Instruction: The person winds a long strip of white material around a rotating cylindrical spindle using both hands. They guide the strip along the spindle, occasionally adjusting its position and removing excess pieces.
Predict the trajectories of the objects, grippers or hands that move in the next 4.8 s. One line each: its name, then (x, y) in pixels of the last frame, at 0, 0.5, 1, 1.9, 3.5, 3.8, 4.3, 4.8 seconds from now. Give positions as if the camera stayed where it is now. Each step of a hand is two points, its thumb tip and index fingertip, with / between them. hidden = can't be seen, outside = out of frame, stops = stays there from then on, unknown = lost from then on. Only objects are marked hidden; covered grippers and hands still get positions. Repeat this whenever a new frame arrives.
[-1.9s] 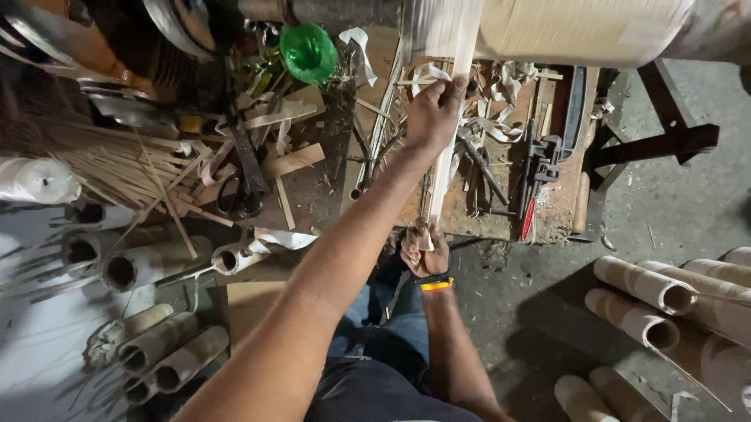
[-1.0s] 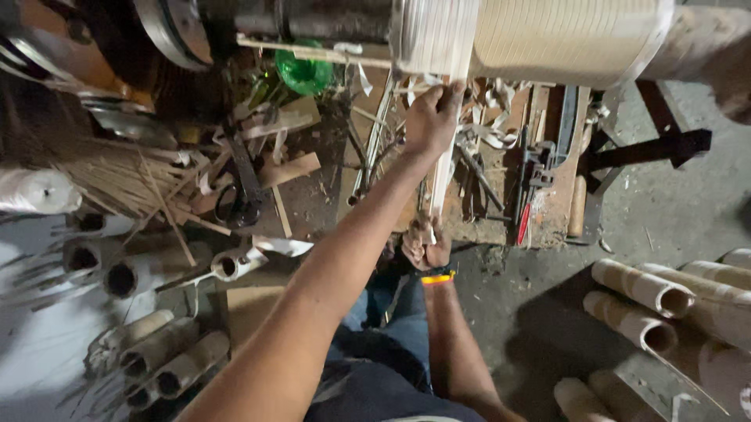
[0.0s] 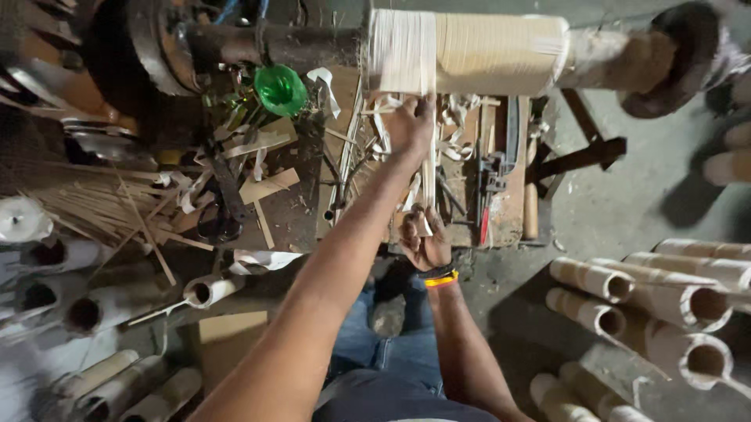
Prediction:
roll of white tape: (424, 226) (463, 210) (485, 209) (559, 248) (488, 247) (488, 240) stops
dark-handled hammer: (451, 196) (451, 196) (451, 196) (451, 196) (451, 196) (432, 185) (396, 193) (445, 132)
left hand: (432, 92)/(426, 107) (432, 37)/(425, 62) (450, 27)/(446, 48) (523, 57)/(520, 79) (444, 149)/(430, 156) (438, 167)/(420, 170) (396, 192)/(400, 200) (441, 145)/(439, 155)
right hand: (428, 214)/(419, 220) (464, 195)/(450, 196) (496, 190)/(485, 200) (567, 233)/(555, 245) (496, 228)/(480, 242) (498, 228)/(485, 242) (497, 221)/(483, 234) (493, 222)/(481, 234)

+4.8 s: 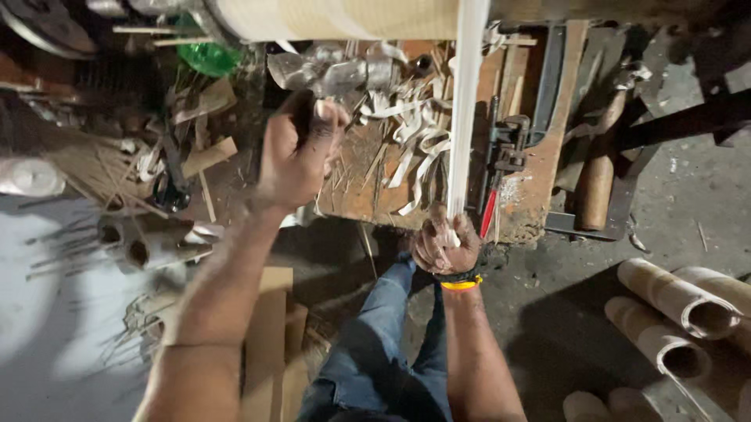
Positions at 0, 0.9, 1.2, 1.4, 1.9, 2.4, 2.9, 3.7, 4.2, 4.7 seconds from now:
roll of white tape: (449, 236) (432, 209) (434, 190) (419, 181) (426, 176) (426, 171) (420, 188) (414, 213) (416, 225) (430, 241)
dark-handled hammer: (315, 94) outside outside outside outside outside outside outside (360, 144) (350, 154)
left hand: (334, 112)/(344, 125) outside outside outside outside outside outside outside (362, 147)/(354, 152) (445, 68)/(459, 85)
right hand: (462, 215)/(442, 230) (438, 189)/(419, 199) (435, 172)/(415, 180) (432, 161)/(412, 173) (440, 160)/(419, 171) (441, 161)/(416, 172) (431, 168)/(410, 182) (423, 201)/(402, 207) (429, 214)/(408, 223) (440, 223)/(418, 226)

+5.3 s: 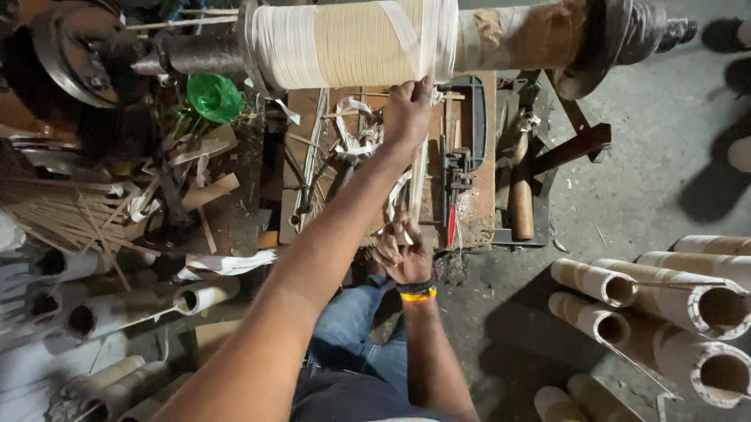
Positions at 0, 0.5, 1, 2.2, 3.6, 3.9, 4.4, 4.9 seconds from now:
roll of white tape: (406, 236) (396, 264) (396, 274) (394, 247) (395, 215) (410, 199) (411, 171) (402, 154)
left hand: (431, 76)/(423, 105) (428, 88)/(423, 109) (425, 105)/(423, 120) (425, 93)/(422, 110) (412, 73)/(410, 91) (420, 63)/(418, 72) (437, 73)/(431, 91) (418, 154)/(397, 156)
right hand: (414, 225)/(402, 233) (407, 249)/(395, 259) (405, 264)/(392, 270) (411, 246)/(389, 250) (410, 208)/(388, 212) (416, 189)/(395, 196) (429, 160)/(407, 181) (416, 149)/(385, 148)

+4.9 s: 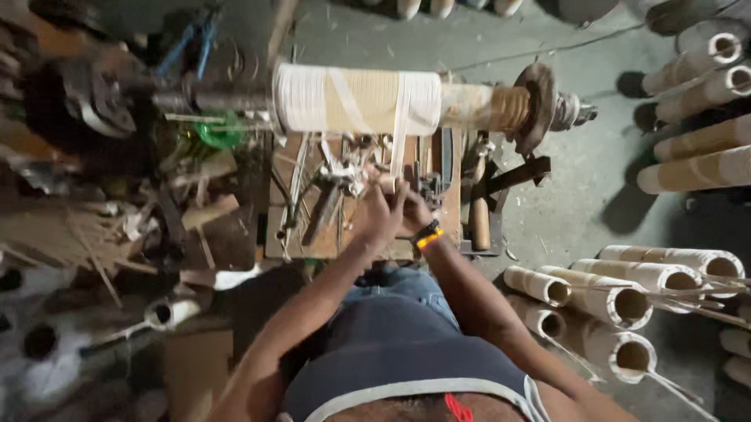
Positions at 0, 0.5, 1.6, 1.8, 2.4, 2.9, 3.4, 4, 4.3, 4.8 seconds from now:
roll of white tape: (388, 184) (389, 176) (389, 200) (401, 183) (486, 118) hidden hidden hidden hidden (396, 184)
left hand: (403, 185)/(383, 185) (395, 182)/(393, 183) (378, 195)/(388, 195) (393, 177)/(402, 176) (396, 138)/(400, 139) (366, 166)/(366, 164) (430, 127)/(416, 119) (438, 110)/(425, 98) (431, 114)/(421, 111) (404, 179)/(410, 181)
right hand: (401, 180)/(374, 178) (394, 174)/(389, 185) (414, 149)/(413, 152) (428, 136)/(426, 137) (467, 93)/(470, 83) (473, 89)/(477, 79) (458, 97)/(453, 97) (455, 94)/(452, 93) (453, 116)/(447, 114) (427, 160)/(425, 161)

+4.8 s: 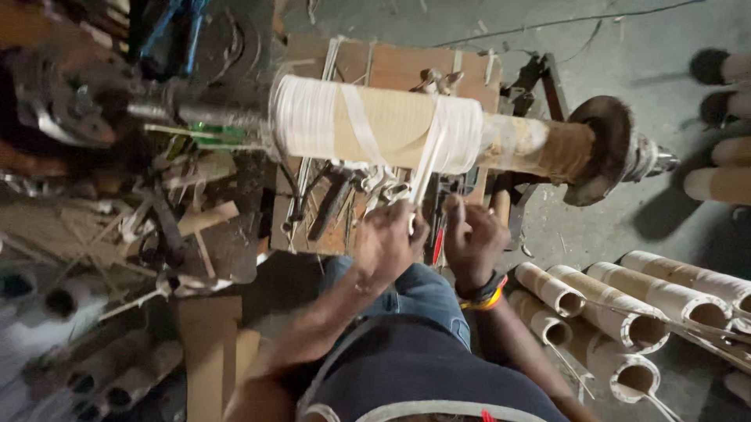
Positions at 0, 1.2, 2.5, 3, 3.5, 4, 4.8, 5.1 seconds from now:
roll of white tape: (413, 220) hidden hidden hidden hidden hidden (402, 179) (397, 181)
large black-handled scissors: (168, 229) (168, 229) (168, 229) (204, 230) (233, 248) (256, 266) (486, 240) (468, 172)
left hand: (423, 219)/(430, 216) (454, 186)/(442, 160) unknown
right hand: (454, 190)/(451, 188) (433, 184)/(447, 167) (112, 254)/(116, 212) (209, 258)/(227, 224) (234, 266)/(252, 231) (268, 294)/(280, 257) (552, 262)/(488, 272) (555, 189)/(485, 220)

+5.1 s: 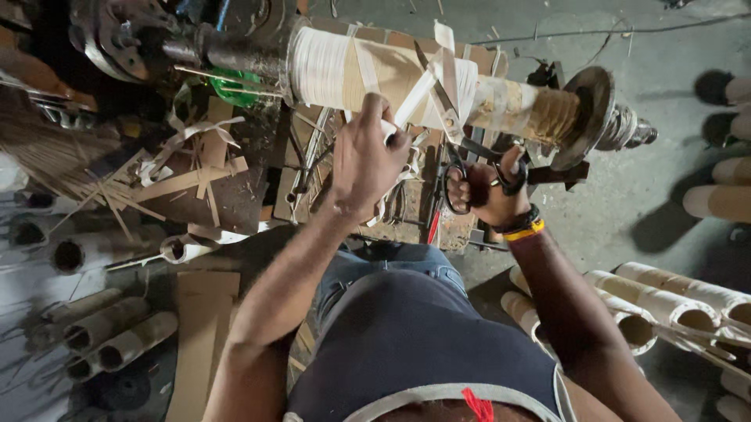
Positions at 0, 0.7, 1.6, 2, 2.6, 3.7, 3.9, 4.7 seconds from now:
roll of white tape: (388, 131) hidden (191, 165) stops
large black-handled scissors: (455, 138) (403, 215) (399, 208) stops
left hand: (404, 132)/(387, 115) (220, 181)/(215, 174) (200, 194)/(172, 182) (204, 220)/(182, 209) (222, 197)/(199, 188) (268, 211)/(246, 198) (280, 191)/(257, 178) (301, 264)/(284, 245)
right hand: (529, 152)/(468, 184) (420, 232)/(429, 229) (245, 122)/(235, 82) (254, 114)/(266, 110) (456, 101)/(453, 90) (435, 123)/(454, 93) (439, 157)/(433, 178) (440, 213)/(449, 215)

